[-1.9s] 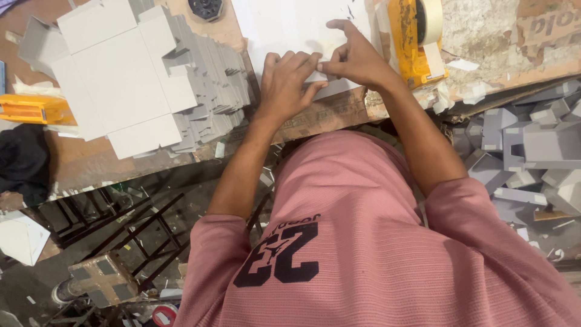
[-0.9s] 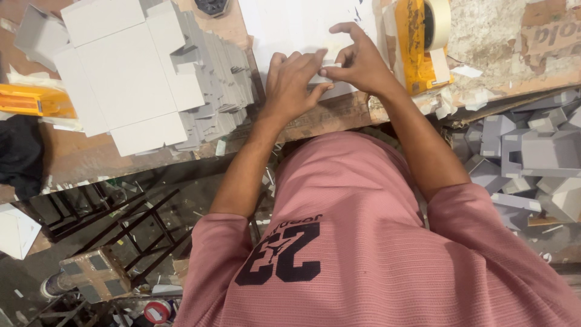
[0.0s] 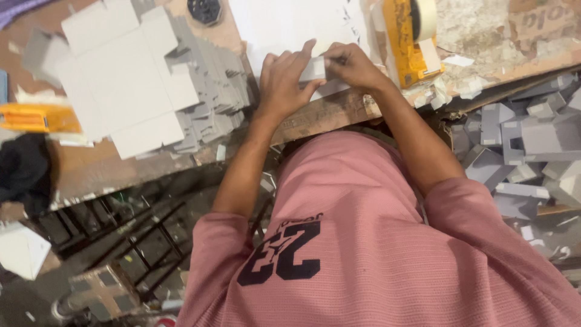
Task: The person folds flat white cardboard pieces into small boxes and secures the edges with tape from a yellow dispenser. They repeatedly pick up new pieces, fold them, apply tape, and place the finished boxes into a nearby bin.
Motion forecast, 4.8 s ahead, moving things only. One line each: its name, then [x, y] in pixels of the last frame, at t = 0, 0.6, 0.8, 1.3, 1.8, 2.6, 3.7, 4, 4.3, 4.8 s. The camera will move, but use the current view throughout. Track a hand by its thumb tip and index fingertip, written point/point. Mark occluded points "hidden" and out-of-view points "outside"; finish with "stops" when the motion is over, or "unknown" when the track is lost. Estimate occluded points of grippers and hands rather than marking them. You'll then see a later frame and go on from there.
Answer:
small white cardboard box: [311, 70] [481, 142] [544, 164] outside outside outside outside hidden hidden hidden
light grey cardboard tray: [549, 138] [549, 138] [549, 138] outside outside outside outside hidden hidden hidden
left hand: [327, 85]/[313, 41] [375, 169]/[384, 139] [382, 186]/[395, 164] [445, 167]/[452, 153] [440, 153]/[442, 139] [434, 154]/[435, 141] [432, 152]/[431, 138] [434, 143]/[432, 131] [418, 94]/[416, 97] [175, 66]/[168, 68]
right hand: [321, 65]/[318, 68] [467, 175]/[471, 170] [529, 194]/[533, 187] [516, 157]/[562, 139] outside outside outside outside [550, 98]/[575, 81] [278, 92]/[291, 29]

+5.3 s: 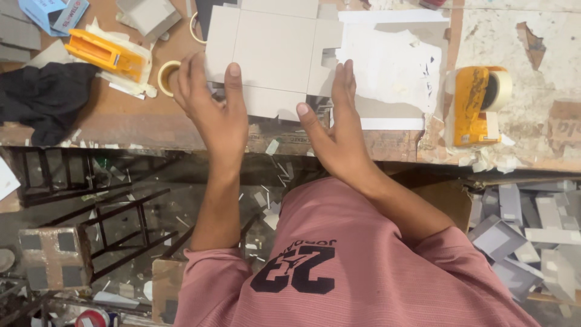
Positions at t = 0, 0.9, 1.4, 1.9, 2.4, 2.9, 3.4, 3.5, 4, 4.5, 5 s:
flat cardboard blank folded into a box: [272, 53] [347, 60] [474, 56] [410, 64] [423, 73] stops
tall stack of cardboard blanks: [271, 71] [271, 71] [271, 71] [271, 71] [271, 71] [275, 55] [270, 69] [270, 69] [239, 65] [220, 67] [186, 66]
dark grey cardboard tray: hidden [212, 62] [212, 62] [212, 62] [212, 62] [212, 62] [244, 34] [255, 1] outside stops
left hand: [237, 68]/[204, 54] [260, 66]/[277, 58] [447, 81]/[421, 100] [419, 99]/[390, 77] [284, 150]/[290, 155] [244, 87]/[244, 85] [215, 58]/[219, 56] [208, 41]/[210, 29] [236, 65]/[246, 76] [221, 68]/[239, 67] [193, 61]/[210, 50]
right hand: [303, 109]/[342, 67] [428, 62]/[452, 31] outside [450, 40]/[456, 17] [358, 79]/[345, 81] [343, 86]/[335, 86] [345, 94]/[338, 94] [343, 94]/[337, 95] [333, 73]/[326, 75] [307, 94]/[304, 93] [302, 82]/[296, 84]

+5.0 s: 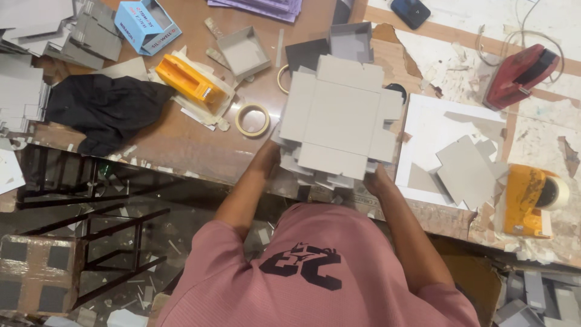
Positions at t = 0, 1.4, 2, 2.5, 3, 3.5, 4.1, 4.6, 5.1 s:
flat cardboard blank folded into a box: [468, 173] [468, 173] [468, 173] [462, 155] [418, 158] [432, 151] [427, 146] [448, 158] [436, 148]
tall stack of cardboard blanks: [336, 123] [297, 127] [337, 130] [301, 113] stops
left hand: [300, 110]/[312, 104] [259, 121]/[266, 128] [266, 174]/[259, 172] [360, 217]/[347, 220] [414, 147]/[400, 134] [431, 139]/[432, 125] [432, 138]/[436, 123] [465, 159]/[491, 143] [429, 135]/[444, 129]
right hand: [368, 152]/[357, 151] [323, 155]/[314, 153] [366, 154]/[364, 145] [478, 156]/[509, 140] [453, 164]/[456, 151] [462, 162]/[472, 147] [447, 158]/[464, 142] [454, 154]/[459, 146] [459, 160]/[475, 141]

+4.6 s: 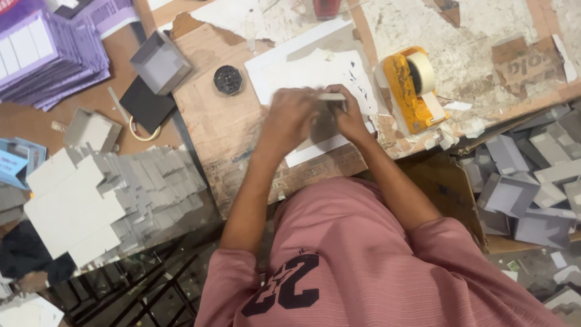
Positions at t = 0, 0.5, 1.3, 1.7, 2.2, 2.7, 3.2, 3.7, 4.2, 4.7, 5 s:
flat cardboard blank folded into a box: [322, 107] [312, 99] [299, 109] [304, 110] [315, 107] stops
left hand: [312, 115]/[318, 88] [286, 100]/[295, 84] [287, 100]/[290, 96] [312, 133]/[301, 92] [333, 117]/[333, 88] [331, 120]/[331, 89] [331, 120]/[329, 91] [331, 119]/[329, 91] [331, 120]/[330, 93] stops
right hand: [325, 99]/[321, 90] [333, 102]/[326, 79] [315, 107]/[315, 97] [322, 111]/[318, 100] [328, 106]/[328, 84] [327, 107]/[326, 84] [329, 110]/[326, 86] [327, 110]/[325, 86] [335, 123]/[334, 94] [438, 93]/[440, 102] [445, 105]/[452, 102]

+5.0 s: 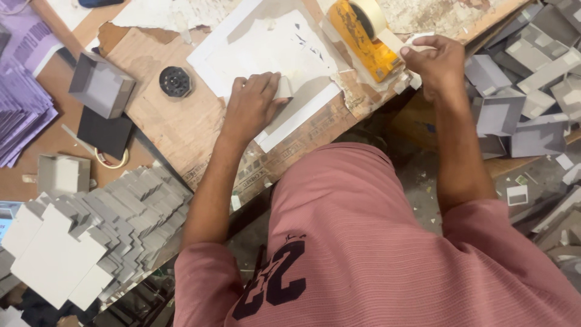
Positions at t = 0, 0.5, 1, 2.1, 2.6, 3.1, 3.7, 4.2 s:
left hand: [287, 101]/[278, 74] [286, 102]/[277, 75] [287, 103]/[278, 76] [288, 102]/[279, 76] [286, 100]/[277, 75] [288, 102]/[276, 68] [283, 97]/[273, 65] [288, 71]/[267, 87]
right hand: [406, 50]/[413, 45] [423, 50]/[428, 49] [403, 73]/[407, 74] [334, 86]/[332, 85] [286, 86]/[294, 84] [279, 90]/[301, 90] [299, 73]/[304, 67] [312, 132]/[306, 115]

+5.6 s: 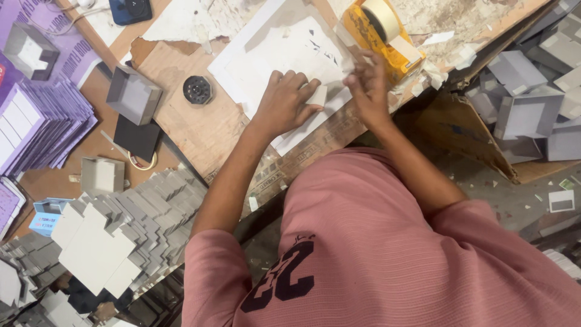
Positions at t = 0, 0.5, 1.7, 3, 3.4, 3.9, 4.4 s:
flat cardboard blank folded into a box: [315, 95] [318, 95] [305, 90] stops
left hand: [322, 109]/[317, 81] [322, 110]/[318, 83] [314, 121]/[309, 107] [299, 97]/[308, 75] [303, 98]/[308, 76] [297, 97]/[306, 76] [300, 100]/[306, 77]
right hand: [346, 79]/[359, 54] [329, 97]/[338, 75] [333, 90]/[334, 76] [318, 97]/[314, 79] [318, 99]/[313, 81] [319, 99]/[313, 81] [316, 97]/[315, 73]

